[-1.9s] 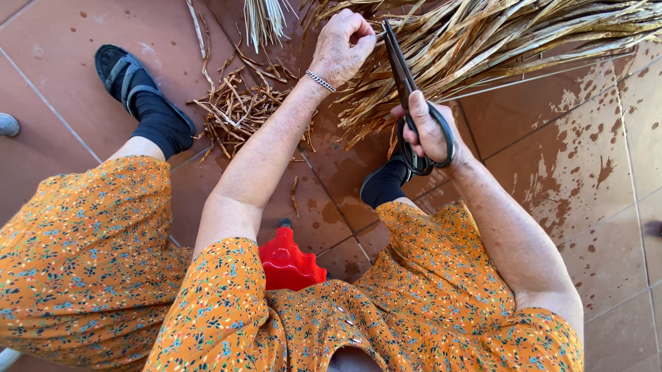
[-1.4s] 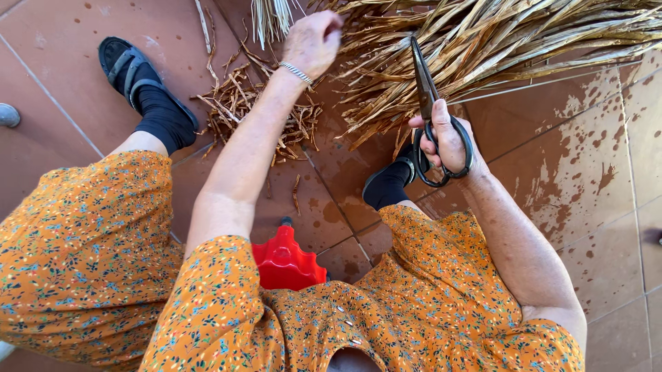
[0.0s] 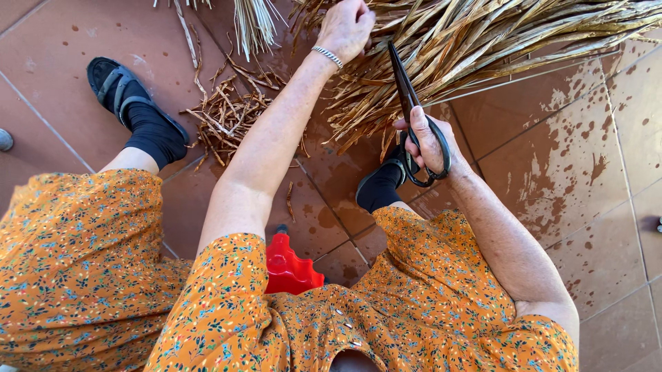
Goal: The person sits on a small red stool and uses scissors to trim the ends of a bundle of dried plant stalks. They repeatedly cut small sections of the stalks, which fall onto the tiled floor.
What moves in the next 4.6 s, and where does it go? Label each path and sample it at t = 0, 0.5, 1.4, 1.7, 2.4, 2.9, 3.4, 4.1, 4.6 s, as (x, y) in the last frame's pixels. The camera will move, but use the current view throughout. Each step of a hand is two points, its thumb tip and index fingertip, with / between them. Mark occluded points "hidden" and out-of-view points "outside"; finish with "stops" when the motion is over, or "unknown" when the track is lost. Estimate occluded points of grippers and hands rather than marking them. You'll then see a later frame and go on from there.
black-handled scissors: (414, 116) (414, 116) (393, 122) (390, 117) (409, 122) (414, 112) (407, 117) (426, 108) (426, 106)
left hand: (370, 12)/(365, 22) (340, 40)/(335, 47) (338, 49)/(330, 51) (341, 69)/(335, 70) (339, 36)/(339, 22) (356, 85)/(355, 75) (351, 24)/outside (353, 81)/(357, 69) (316, 40)/(319, 36)
right hand: (416, 108)/(399, 130) (418, 110)/(399, 127) (409, 120)/(377, 134) (396, 114)/(377, 133) (420, 107)/(391, 132) (423, 106)/(394, 124) (414, 110)/(392, 132) (439, 91)/(405, 117) (439, 94)/(407, 118)

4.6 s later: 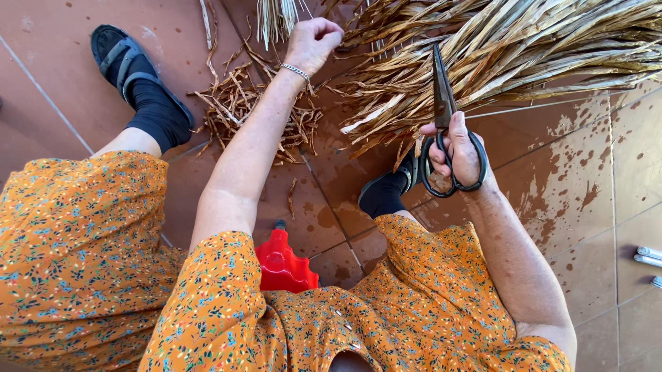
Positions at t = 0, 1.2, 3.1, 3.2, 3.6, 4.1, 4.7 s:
black-handled scissors: (446, 122) (389, 115) (477, 186) (476, 187) (469, 187) stops
bundle of golden-brown dried stalks: (502, 54) (502, 54) (502, 54) (502, 54) (382, 104) (392, 123) (465, 115)
left hand: (338, 36)/(341, 33) (343, 65)/(341, 72) unknown
right hand: (462, 113)/(424, 131) (394, 110)/(377, 127) (466, 186)/(464, 201) (466, 188)/(466, 204) (459, 188)/(462, 204) (461, 187)/(466, 208) (459, 179)/(459, 197)

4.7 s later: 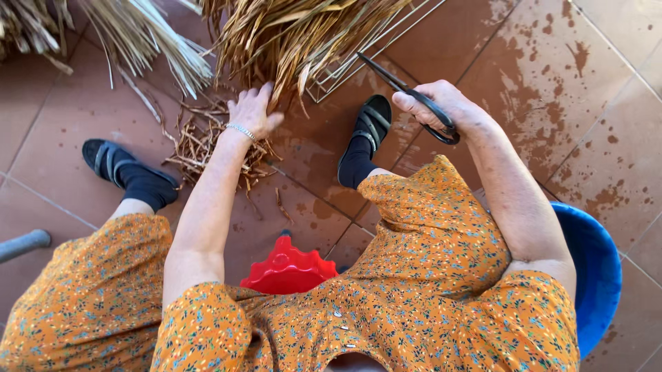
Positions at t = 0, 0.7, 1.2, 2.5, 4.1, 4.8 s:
black-handled scissors: (414, 98) (532, 140) (601, 155) (492, 21) hidden (424, 97)
bundle of golden-brown dried stalks: (295, 31) (295, 31) (295, 31) outside (347, 65) (344, 59)
white wire rack: (357, 50) (357, 50) (380, 36) (364, 30) (344, 64) (348, 50)
left hand: (280, 115)/(269, 82) (114, 95)/(94, 63) (324, 87)/(324, 64) (270, 98)/(282, 90) (313, 136)/(298, 114) (266, 70)/(277, 41)
right hand: (397, 98)/(415, 116) (509, 141)/(513, 149) (577, 155)/(573, 169) (476, 11)/outside unknown

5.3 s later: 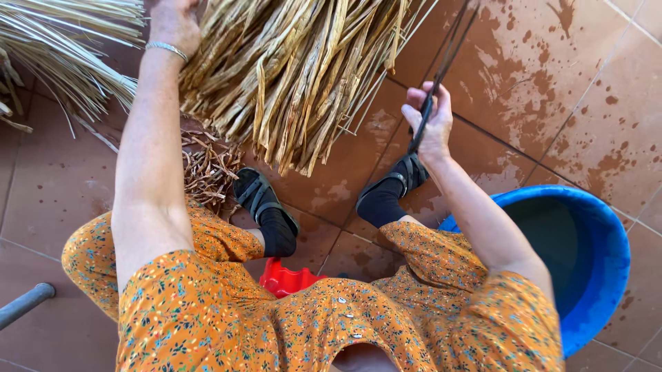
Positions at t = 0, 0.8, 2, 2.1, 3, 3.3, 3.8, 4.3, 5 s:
black-handled scissors: (435, 88) (381, 82) (353, 75) (362, 77) (478, 122) (425, 122) (392, 150) (392, 141) (392, 141)
bundle of golden-brown dried stalks: (298, 62) (287, 63) (319, 50) (321, 49) (287, 68) (277, 68) (302, 54) (328, 40) (340, 38)
white wire rack: (329, 48) (381, 44) (381, 44) (381, 44) (325, 81) (328, 84) (364, 17) stops
right hand: (404, 107)/(424, 85) (360, 59)/(374, 48) (368, 94)/(371, 57) (378, 96)/(380, 61) (457, 128)/(486, 115) (409, 127)/(429, 113) (405, 101)/(409, 100) outside outside

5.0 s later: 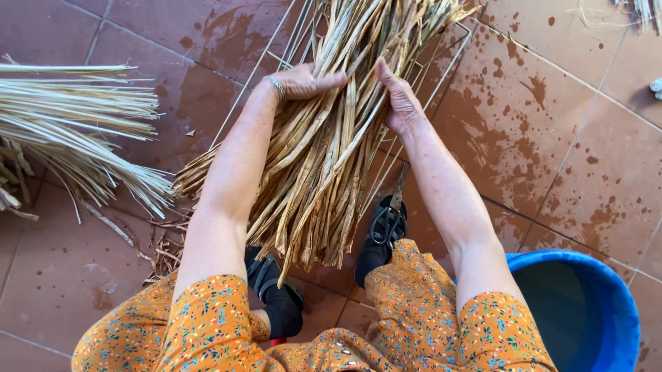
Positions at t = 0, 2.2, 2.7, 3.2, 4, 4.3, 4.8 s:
black-handled scissors: (393, 209) (393, 209) (395, 198) (398, 196) (428, 138) (408, 96) (445, 145)
bundle of golden-brown dried stalks: (336, 114) hidden hidden (309, 145) (306, 138) (303, 131) (314, 168)
right hand: (381, 61)/(365, 66) (392, 126)/(403, 116) (390, 209)/(401, 201) (384, 218)/(398, 196) (425, 143)/(436, 119) (403, 83)/(414, 64) (452, 141)/(456, 112)

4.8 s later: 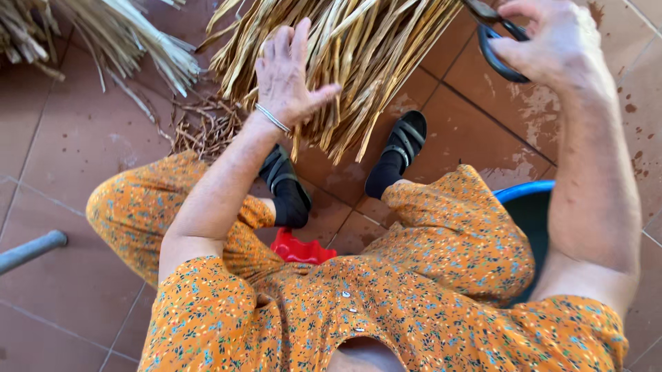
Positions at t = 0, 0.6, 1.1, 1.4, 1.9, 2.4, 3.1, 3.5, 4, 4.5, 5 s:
black-handled scissors: (492, 29) (451, 102) (437, 126) (405, 97) (376, 49) (367, 43) (315, 71) (299, 101) (353, 181) (339, 183) (331, 183)
left hand: (332, 92)/(305, 23) (303, 95)/(293, 84) (322, 114)/(319, 101) (298, 65)/(292, 46) (325, 16)/outside (325, 16)/(331, 8) (314, 79)/(308, 57) (286, 116)/(274, 109) (292, 126)/(295, 125) (306, 144)/(298, 133) (302, 143)/(290, 136)
right hand: (496, 44)/(507, 11) (445, 122)/(459, 78) (421, 143)/(432, 101) (398, 128)/(416, 85) (373, 97)/(392, 24) (363, 87)/(384, 18) (326, 116)/(329, 58) (330, 105)/(308, 102) (361, 187)/(349, 181) (341, 195)/(336, 184) (326, 196)/(332, 192)

